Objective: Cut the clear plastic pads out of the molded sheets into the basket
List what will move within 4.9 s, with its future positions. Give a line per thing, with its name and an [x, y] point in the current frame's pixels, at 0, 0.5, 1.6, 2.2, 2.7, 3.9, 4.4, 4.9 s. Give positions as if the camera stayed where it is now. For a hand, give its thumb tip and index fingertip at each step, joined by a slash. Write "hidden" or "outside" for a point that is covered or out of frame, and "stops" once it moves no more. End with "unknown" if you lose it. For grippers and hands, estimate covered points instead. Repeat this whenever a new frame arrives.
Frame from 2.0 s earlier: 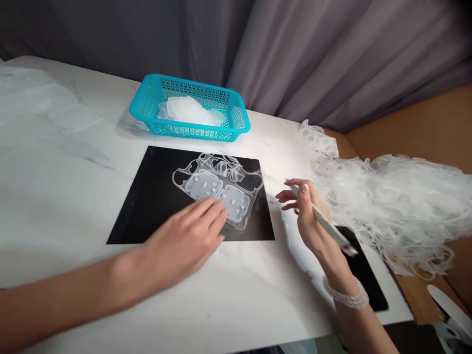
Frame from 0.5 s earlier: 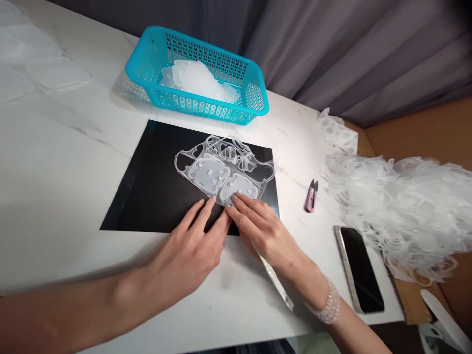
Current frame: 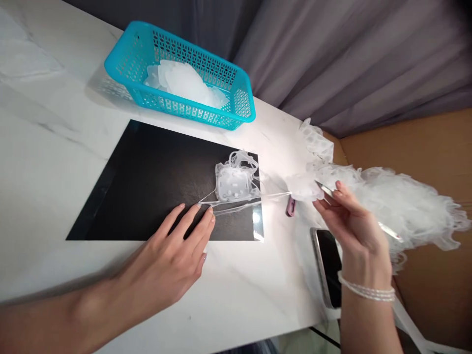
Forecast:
white craft knife: [358, 210] outside [279, 233] [309, 300] [312, 276] [315, 277] [288, 321] [320, 298]
clear plastic pad: [304, 187] [211, 232] [205, 269] [206, 261] [220, 259] [229, 251] [225, 222] [175, 23]
stringy clear plastic sheet remnant: [242, 163] [234, 168] [237, 172] [238, 174] [238, 174] [238, 174] [238, 174] [245, 175]
left hand: [208, 250]/[217, 220] [215, 202]/[228, 209] [233, 256]/[232, 259] [233, 246]/[223, 246] [228, 230]/[224, 229] [218, 213]/[220, 220] [220, 206]/[231, 212] [202, 86]/[198, 16]
right hand: [336, 186]/[343, 182] [229, 353]/[200, 273] [262, 211]/[267, 225] [244, 245]/[285, 271] [252, 239]/[281, 248] [256, 241]/[284, 253] [246, 254]/[270, 294] [298, 241]/[276, 247]

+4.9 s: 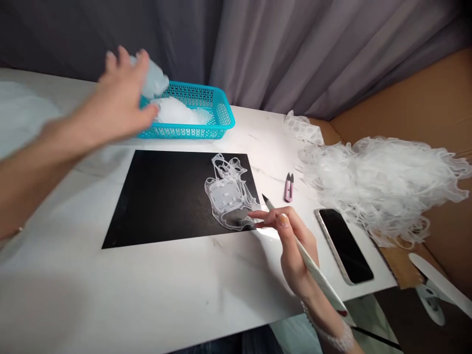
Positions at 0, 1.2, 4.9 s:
white craft knife: [306, 258] [265, 229] hidden
clear plastic pad: [226, 195] [227, 207] hidden
left hand: [177, 114]/[166, 70] [219, 196]/[223, 180] unknown
right hand: [280, 215]/[266, 225] [245, 211]/[256, 215] unknown

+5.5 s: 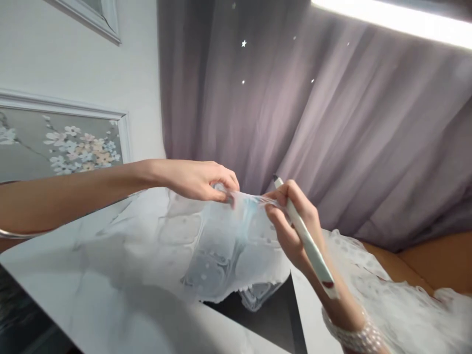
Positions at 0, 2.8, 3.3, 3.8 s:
white craft knife: [305, 236] hidden [280, 268] [247, 316]
molded strip of clear pads: [254, 251] hidden [253, 331] [253, 325]
large molded sheet of clear pads: [177, 241] hidden [179, 326] hidden

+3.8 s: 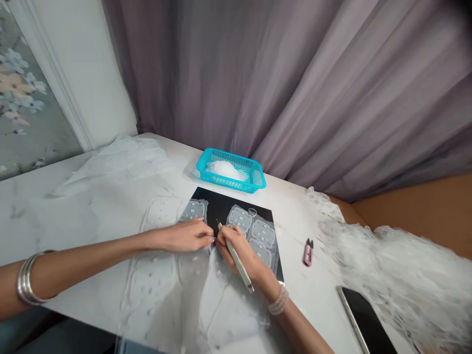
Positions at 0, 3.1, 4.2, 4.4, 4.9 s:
white craft knife: [237, 260] [298, 247] [318, 275] [290, 266] [265, 265]
molded strip of clear pads: [242, 265] [228, 230] [212, 272] [210, 272] [214, 267]
clear plastic pad: hidden [263, 218] [259, 230] [256, 230] [254, 226]
right hand: [222, 243]/[225, 247] [283, 235]/[288, 239] [290, 236]/[283, 232] [268, 236]/[266, 236] [252, 241]/[248, 239]

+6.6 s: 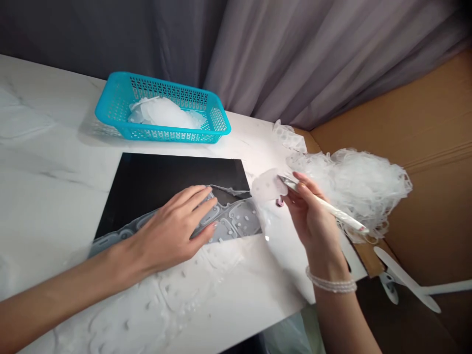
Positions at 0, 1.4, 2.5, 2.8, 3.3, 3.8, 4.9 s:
white craft knife: [324, 206] [283, 190] [279, 223] [328, 203] [330, 241] [274, 289] [282, 268]
clear plastic pad: [268, 186] [204, 189] [205, 196] [200, 189] hidden hidden hidden
left hand: [216, 219]/[220, 200] [202, 170]/[211, 175] [184, 165]/[210, 178] [191, 175]/[205, 174] [205, 170]/[210, 142] [221, 249]/[237, 231] [219, 246]/[233, 230]
right hand: [299, 185]/[293, 177] [243, 175]/[264, 185] [244, 184]/[258, 205] [322, 166]/[298, 171] [298, 208]/[293, 200] [250, 250]/[244, 243] [261, 234]/[245, 224]

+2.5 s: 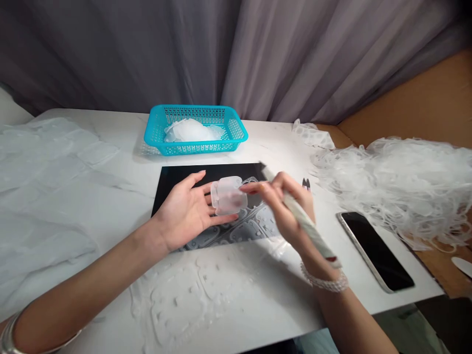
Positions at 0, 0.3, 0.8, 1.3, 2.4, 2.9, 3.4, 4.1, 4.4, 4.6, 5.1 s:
white craft knife: [300, 215] [357, 196] [368, 239] [305, 287] [313, 267] [370, 313] [307, 308] [301, 296] [295, 296] [313, 296] [344, 258]
left hand: [210, 171]/[232, 181] [215, 179]/[228, 178] [227, 175]/[230, 150] [248, 248]/[262, 232] [246, 245]/[259, 230] [246, 246]/[261, 231] [248, 247]/[266, 229] [248, 247]/[261, 232] [249, 246]/[264, 229] [248, 247]/[264, 229] [246, 243]/[263, 229]
right hand: [262, 181]/[278, 200] [343, 158]/[318, 167] [323, 204]/[318, 197] [277, 248]/[270, 241] [287, 233]/[269, 223] [325, 256]/[304, 221] [283, 289]/[270, 240] [278, 284]/[265, 233] [271, 282]/[264, 232] [295, 286]/[272, 238] [311, 225]/[316, 243]

